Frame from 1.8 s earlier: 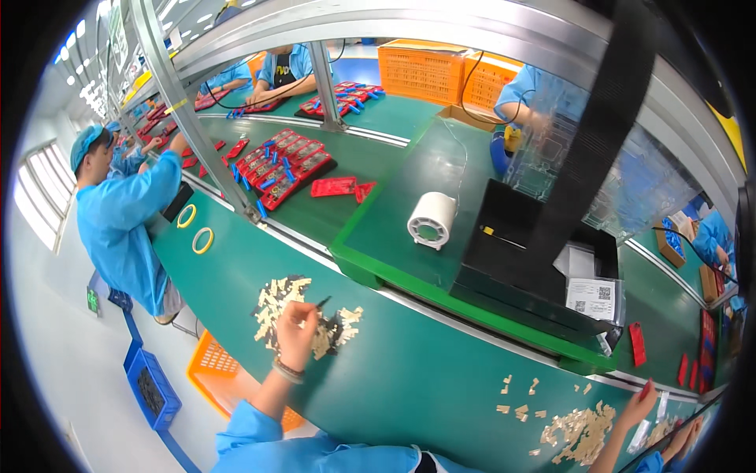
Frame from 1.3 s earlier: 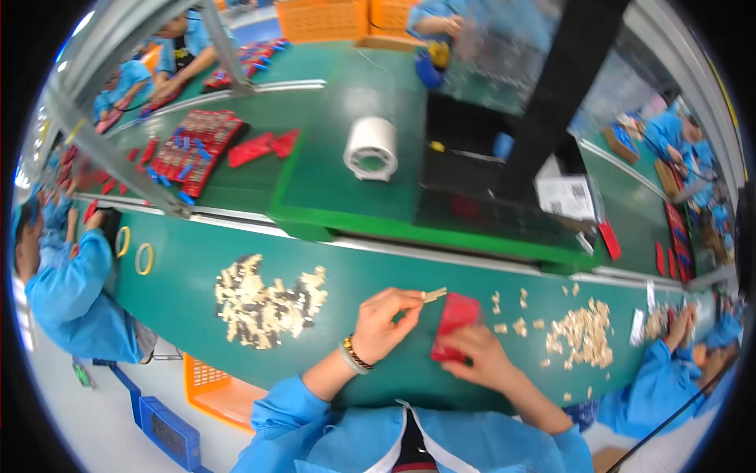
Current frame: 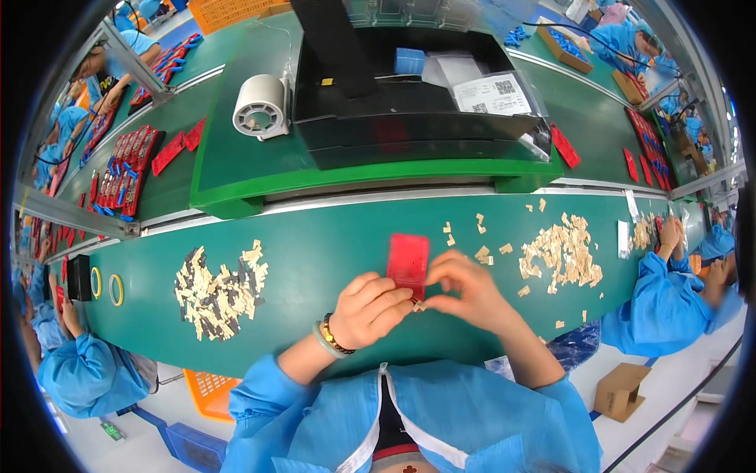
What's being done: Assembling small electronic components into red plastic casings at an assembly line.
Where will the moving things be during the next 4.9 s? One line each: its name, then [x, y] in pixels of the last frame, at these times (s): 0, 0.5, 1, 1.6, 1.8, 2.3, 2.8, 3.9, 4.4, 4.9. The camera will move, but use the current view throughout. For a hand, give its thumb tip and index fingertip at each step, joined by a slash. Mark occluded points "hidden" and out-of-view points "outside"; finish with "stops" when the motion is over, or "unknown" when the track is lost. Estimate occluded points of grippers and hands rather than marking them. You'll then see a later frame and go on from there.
red plastic casing: [408, 263] [408, 263] [406, 280] [406, 279] [405, 278] [404, 278] [418, 282] hidden [156, 161] [156, 161]
red plastic casing: [565, 147] [565, 147] [565, 147] [565, 147] [565, 147] [565, 147] [565, 147] [565, 147] [558, 187] [549, 226]
small black adhesive strip: [418, 304] [401, 285] [414, 238] [403, 245] [402, 246] [405, 246] hidden hidden hidden hidden
left hand: [405, 311]/[408, 302] [397, 286]/[401, 271] [405, 288]/[408, 268] [405, 288]/[406, 270] [404, 286]/[406, 270] [401, 286]/[405, 267] [407, 274]/[417, 250] [224, 295]/[204, 279] [211, 276]/[207, 264] [206, 271]/[203, 253]
right hand: [427, 301]/[436, 288] [455, 296]/[458, 285] [421, 235]/[423, 238] [408, 244]/[412, 245] [408, 243]/[412, 245] [409, 251]/[414, 243] [419, 288]/[422, 271] [472, 239]/[467, 239] [538, 169]/[543, 157] [529, 268]/[530, 258]

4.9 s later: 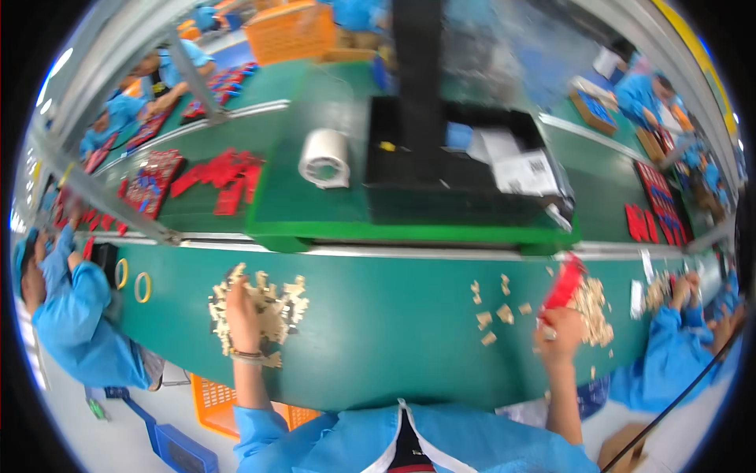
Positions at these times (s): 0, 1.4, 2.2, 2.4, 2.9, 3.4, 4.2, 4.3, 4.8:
red plastic casing: [563, 286] [565, 211] hidden hidden hidden hidden hidden hidden hidden
red plastic casing: hidden [621, 216] [424, 325] [430, 335] stops
small black adhesive strip: hidden hidden [405, 291] [429, 309] [434, 311] [431, 320] [435, 331] [443, 339] [433, 329]
left hand: [243, 292]/[243, 276] [266, 315]/[265, 313] [394, 294]/[390, 302] [420, 322]/[422, 317] [427, 314]/[431, 311] [426, 329]/[428, 325] [434, 335]/[430, 332] [438, 358]/[435, 354] [423, 338]/[427, 331]
right hand: [543, 325]/[544, 315] [618, 235]/[621, 224] [422, 355]/[416, 341] [435, 314]/[435, 298] [439, 316]/[446, 311] [439, 326]/[434, 319] [441, 339]/[439, 330] [449, 335]/[446, 326] [435, 339]/[445, 329]

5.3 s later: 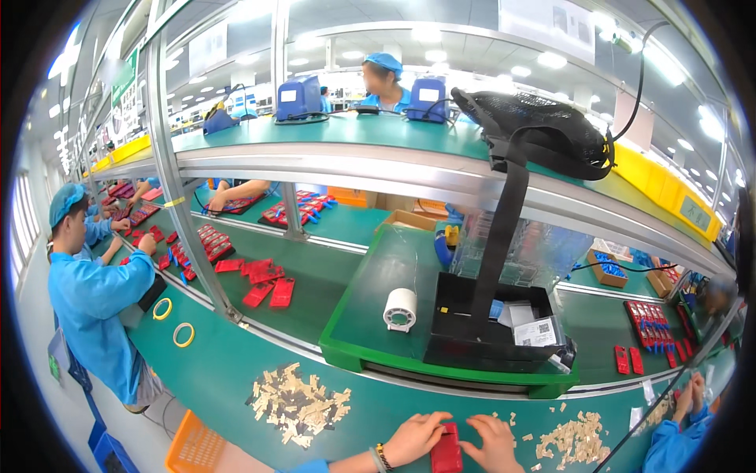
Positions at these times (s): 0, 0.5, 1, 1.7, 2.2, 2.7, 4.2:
red plastic casing: [446, 451] [446, 443] [449, 443] [449, 439] [455, 440] [458, 443] [344, 303]
small black adhesive strip: [460, 428] [467, 419] [445, 427] [450, 427] hidden hidden hidden
left hand: [441, 429]/[448, 415] [434, 463]/[440, 444] [438, 464]/[441, 441] [444, 456]/[443, 438] [444, 446]/[449, 425] [428, 442]/[435, 419] [270, 382]/[272, 383]
right hand: [464, 438]/[468, 421] [471, 419]/[470, 420] [450, 425]/[450, 428] [450, 429]/[454, 423] [450, 460]/[452, 448] outside/[450, 470] [589, 414]/[593, 413]

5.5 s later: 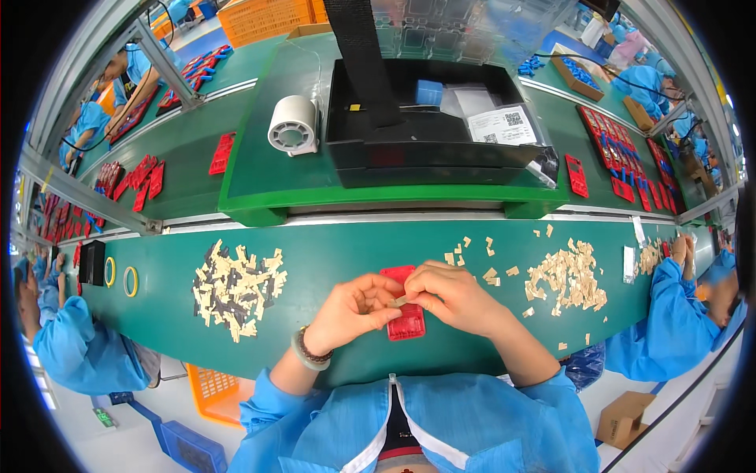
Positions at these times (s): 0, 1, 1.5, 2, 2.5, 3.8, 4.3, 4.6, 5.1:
red plastic casing: [404, 304] [404, 304] [403, 303] [404, 303] [405, 305] [409, 307] [402, 313] [556, 250] [550, 144]
small black adhesive strip: [399, 302] [416, 312] [407, 291] [401, 269] [398, 273] [412, 274] hidden hidden hidden
left hand: [397, 304]/[403, 296] [407, 321]/[412, 313] [393, 300]/[406, 275] [405, 311]/[399, 288] [404, 309]/[399, 291] [404, 297]/[409, 276] [394, 300]/[401, 274] [275, 295]/[257, 267] [258, 303]/[250, 295]
right hand: [411, 302]/[414, 295] [415, 324]/[425, 311] [416, 303]/[416, 293] [405, 267]/[407, 271] [403, 270]/[407, 273] [426, 298]/[422, 278] [413, 348]/[415, 338] [551, 284]/[562, 280] [609, 210]/[615, 195]

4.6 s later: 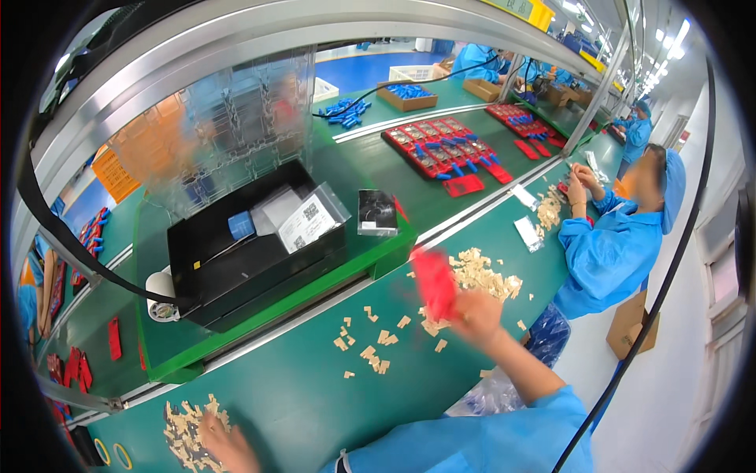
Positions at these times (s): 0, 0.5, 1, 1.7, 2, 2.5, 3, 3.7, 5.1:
red plastic casing: [433, 284] [400, 179] [400, 179] [400, 179] hidden hidden hidden hidden hidden
red plastic casing: hidden hidden [486, 177] [299, 411] [296, 434] stops
small black adhesive strip: hidden hidden [203, 458] [250, 384] [308, 391] [294, 377] [300, 374] [318, 381] hidden
left hand: [233, 429]/[205, 412] [224, 440]/[214, 436] [202, 453]/[201, 453] [244, 384]/[245, 381] [308, 394]/[305, 391] [289, 378]/[290, 375] [289, 379]/[292, 376] [314, 395]/[310, 394] [288, 395]/[269, 376]
right hand: [446, 314]/[452, 306] [491, 197]/[490, 180] [485, 183]/[484, 182] [353, 434]/[335, 431] [331, 373]/[315, 344] [333, 405]/[305, 389] [304, 383]/[289, 363] [314, 370]/[311, 375] [299, 382]/[296, 375]

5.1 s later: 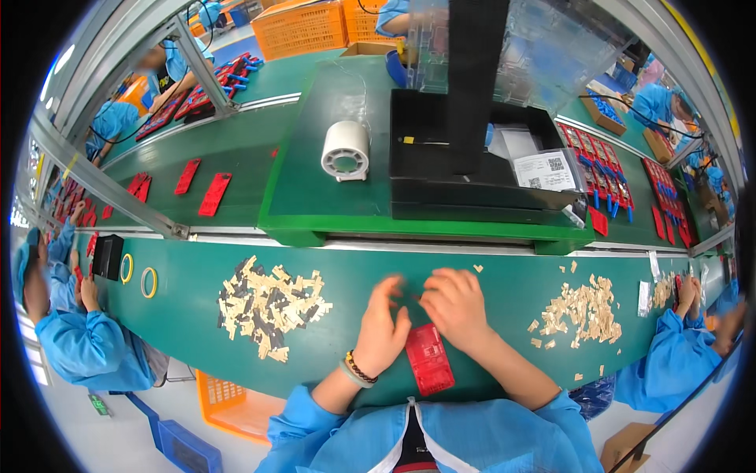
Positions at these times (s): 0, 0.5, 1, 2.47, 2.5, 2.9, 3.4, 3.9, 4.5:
red plastic casing: [429, 359] [431, 321] [431, 322] [431, 326] [429, 326] [433, 326] [424, 238] [350, 221] [266, 201]
small black adhesive strip: hidden [437, 291] [422, 295] hidden hidden hidden hidden hidden hidden
left hand: [407, 311]/[403, 283] [433, 348]/[435, 316] [430, 339]/[425, 314] [432, 322]/[433, 300] [433, 319]/[434, 296] [438, 315]/[439, 293] [290, 302]/[269, 275] [288, 309]/[271, 296] [273, 302]/[269, 304]
right hand: [426, 304]/[430, 296] [443, 290]/[444, 291] [427, 293]/[430, 293] [441, 361]/[442, 343] [441, 370]/[440, 352] [438, 361]/[436, 350] [432, 258]/[434, 249] [460, 339]/[466, 299] [472, 319]/[481, 287]

